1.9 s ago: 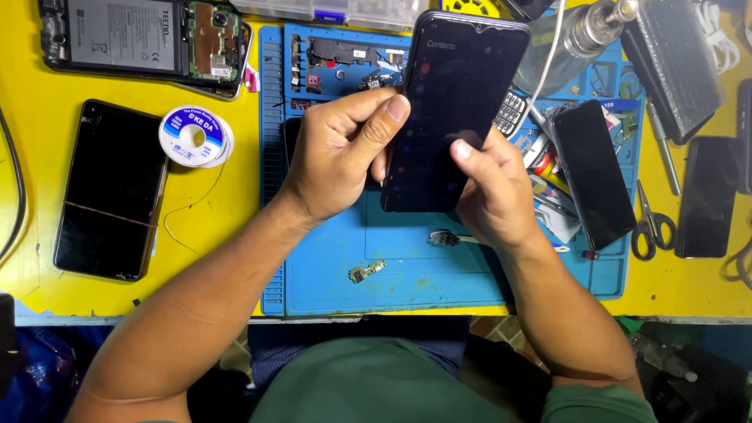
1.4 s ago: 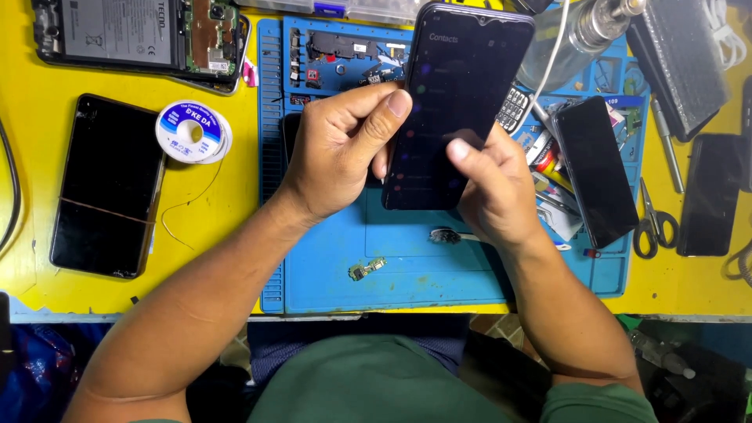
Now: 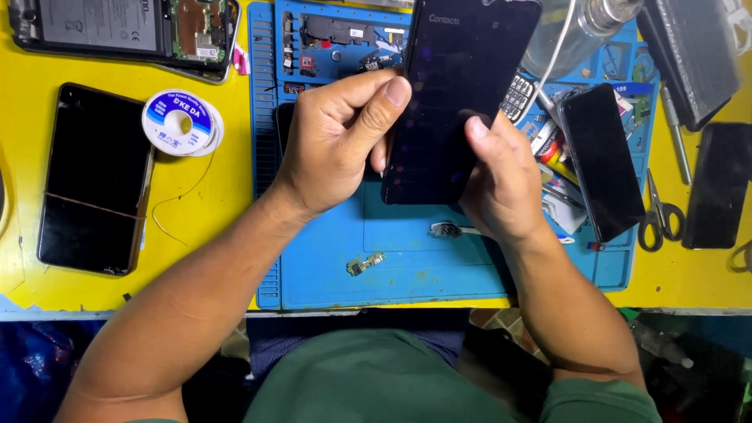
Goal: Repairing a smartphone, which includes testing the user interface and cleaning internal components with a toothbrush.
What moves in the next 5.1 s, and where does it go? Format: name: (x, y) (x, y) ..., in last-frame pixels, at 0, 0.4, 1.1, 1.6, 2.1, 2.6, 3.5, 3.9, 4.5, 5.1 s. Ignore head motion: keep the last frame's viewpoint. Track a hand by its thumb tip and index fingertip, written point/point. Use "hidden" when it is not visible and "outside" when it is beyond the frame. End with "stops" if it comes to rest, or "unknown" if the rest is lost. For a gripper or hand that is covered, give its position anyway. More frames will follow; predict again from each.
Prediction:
black smartphone with notched screen: (456, 96) (458, 97) (460, 97) (458, 104) (460, 113) (468, 122) (467, 121) (467, 120) stops
left hand: (400, 89)/(392, 142) (403, 91)/(391, 146) (405, 90)/(395, 146) (401, 94)/(413, 104) (405, 101)/(426, 89) (416, 113)/(436, 113) (413, 114)/(434, 116) (414, 113)/(434, 118) (413, 109)/(433, 114) (409, 104)/(430, 107)
right hand: (468, 127)/(440, 99) (450, 143)/(440, 106) (477, 130)/(439, 96) (480, 127)/(446, 101) (474, 130)/(462, 88) (463, 134)/(470, 98) (461, 127)/(473, 99) (460, 127)/(471, 98) (477, 127)/(473, 97) (481, 130)/(466, 94)

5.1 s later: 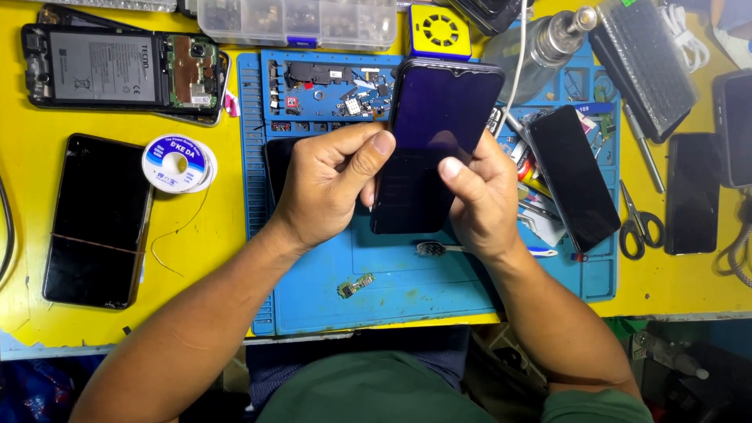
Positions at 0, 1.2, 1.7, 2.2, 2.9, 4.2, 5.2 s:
left hand: (382, 139)/(404, 139) (384, 140)/(404, 138) (385, 142)/(406, 140) (386, 141)/(405, 142) (381, 139)/(404, 138) (382, 139)/(404, 140) (384, 144)/(405, 157)
right hand: (450, 158)/(434, 127) (437, 164)/(434, 123) (434, 159)/(434, 123) (435, 157)/(434, 125) (431, 172)/(431, 126) (444, 182)/(440, 125) (453, 163)/(454, 111)

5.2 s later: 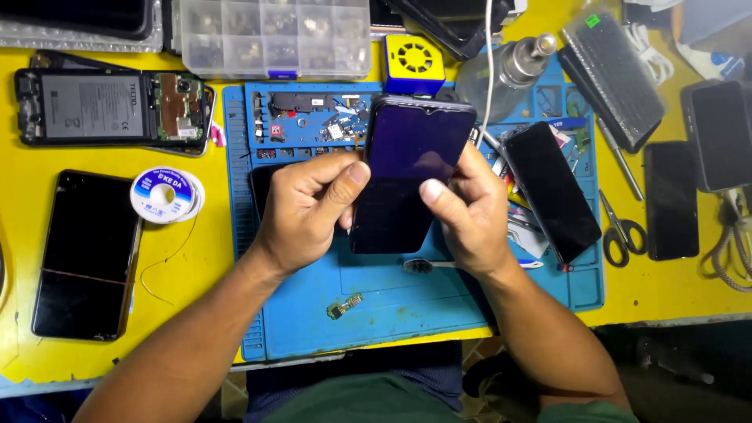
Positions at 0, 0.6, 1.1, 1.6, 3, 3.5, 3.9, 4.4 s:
black smartphone with notched screen: (410, 175) (413, 186) (413, 182) (412, 180) (412, 184) (412, 184) (423, 188) (424, 189)
left hand: (359, 166)/(381, 177) (376, 176)/(392, 183) (368, 177)/(386, 181) (365, 178)/(384, 180) (369, 173)/(389, 170) (371, 175)/(392, 172) (386, 187)/(369, 230) (386, 187)/(369, 232)
right hand: (427, 182)/(425, 133) (479, 147)/(458, 136) (480, 150)/(458, 135) (481, 157)/(457, 138) (485, 154)/(456, 142) (463, 161)/(454, 129) (416, 177)/(447, 122) (415, 175)/(447, 123)

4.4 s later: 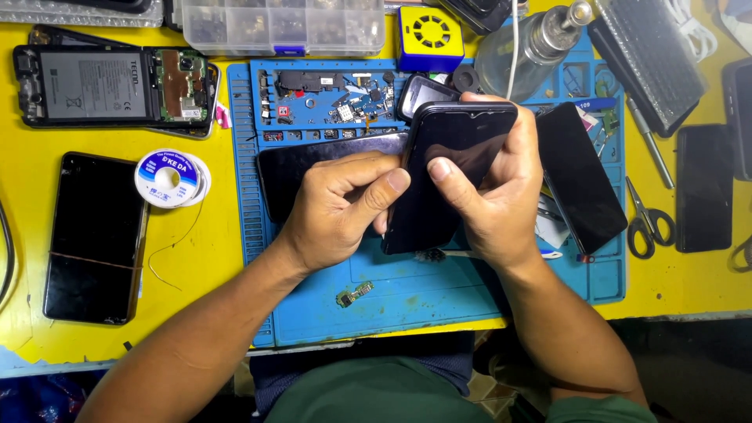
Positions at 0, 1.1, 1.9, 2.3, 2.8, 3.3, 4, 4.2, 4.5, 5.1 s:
left hand: (404, 174)/(384, 222) (397, 170)/(416, 181) (397, 170)/(410, 184) (404, 174)/(383, 220) stops
right hand: (435, 161)/(471, 104) (481, 153)/(479, 117) (455, 163)/(476, 97) (435, 170)/(475, 100) (433, 167)/(477, 104) (458, 169)/(472, 101) (436, 166)/(473, 103) (435, 165)/(472, 104) (434, 167)/(471, 105) (454, 169)/(472, 102)

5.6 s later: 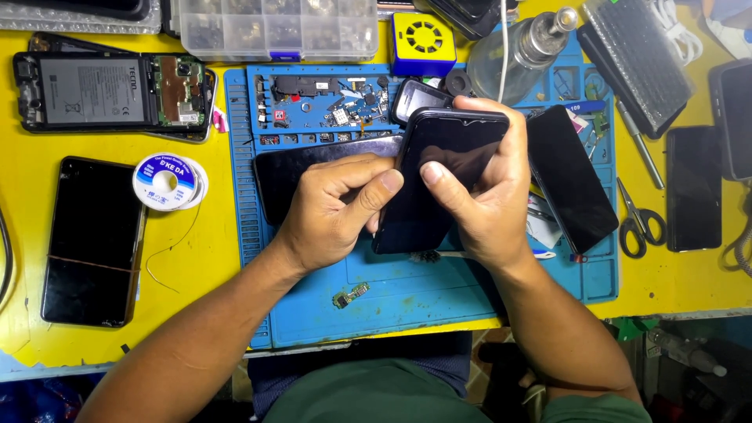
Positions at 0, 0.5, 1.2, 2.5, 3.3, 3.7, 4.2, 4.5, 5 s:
black smartphone with notched screen: (434, 180) (433, 179) (431, 179) (381, 123) (394, 137) (402, 141) (397, 136) (385, 127) (389, 130)
left hand: (398, 175)/(375, 224) (396, 174)/(375, 222) (395, 174)/(374, 222) (325, 120)/(323, 177) (343, 133)/(338, 186) (351, 136)/(374, 126) (343, 130)/(367, 122) (329, 123)/(337, 154) (334, 133)/(335, 181)
right hand: (428, 165)/(462, 107) (451, 167)/(465, 103) (449, 163)/(462, 101) (372, 229)/(388, 125) (400, 195)/(397, 133) (414, 191)/(405, 129) (406, 194)/(404, 120) (392, 208)/(390, 126) (379, 203)/(391, 131)

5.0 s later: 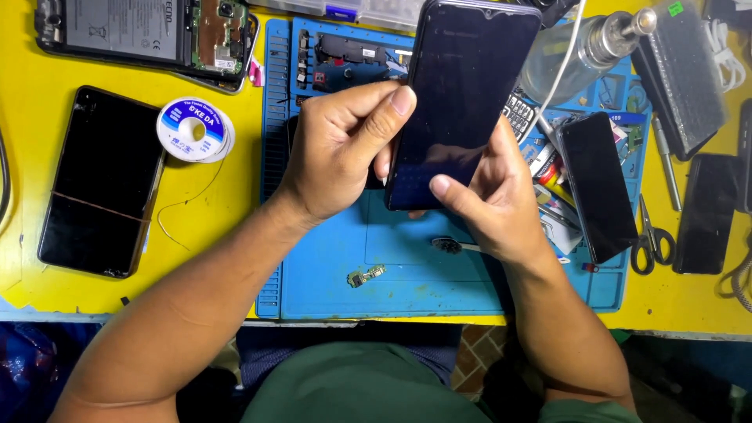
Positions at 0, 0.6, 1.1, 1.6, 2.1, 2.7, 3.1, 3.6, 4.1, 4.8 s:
black smartphone with notched screen: (457, 106) (466, 112) (465, 113) (471, 121) (463, 112) (450, 103) (445, 106) (451, 126) (567, 77) (570, 104)
left hand: (406, 99)/(390, 152) (415, 106)/(396, 161) (415, 107)/(396, 161) (426, 120)/(407, 168) (414, 107)/(395, 162) (400, 91)/(378, 151) (392, 90)/(415, 85) (411, 100)/(429, 104) (520, 60)/(517, 79) (544, 75)/(552, 73)
right hand: (429, 182)/(449, 108) (439, 166)/(450, 115) (447, 169)/(456, 114) (434, 168)/(463, 110) (475, 159)/(462, 107) (466, 160)/(462, 98) (496, 139)/(471, 101) (504, 127)/(477, 106) outside/(745, 70) (717, 172)/(713, 141)

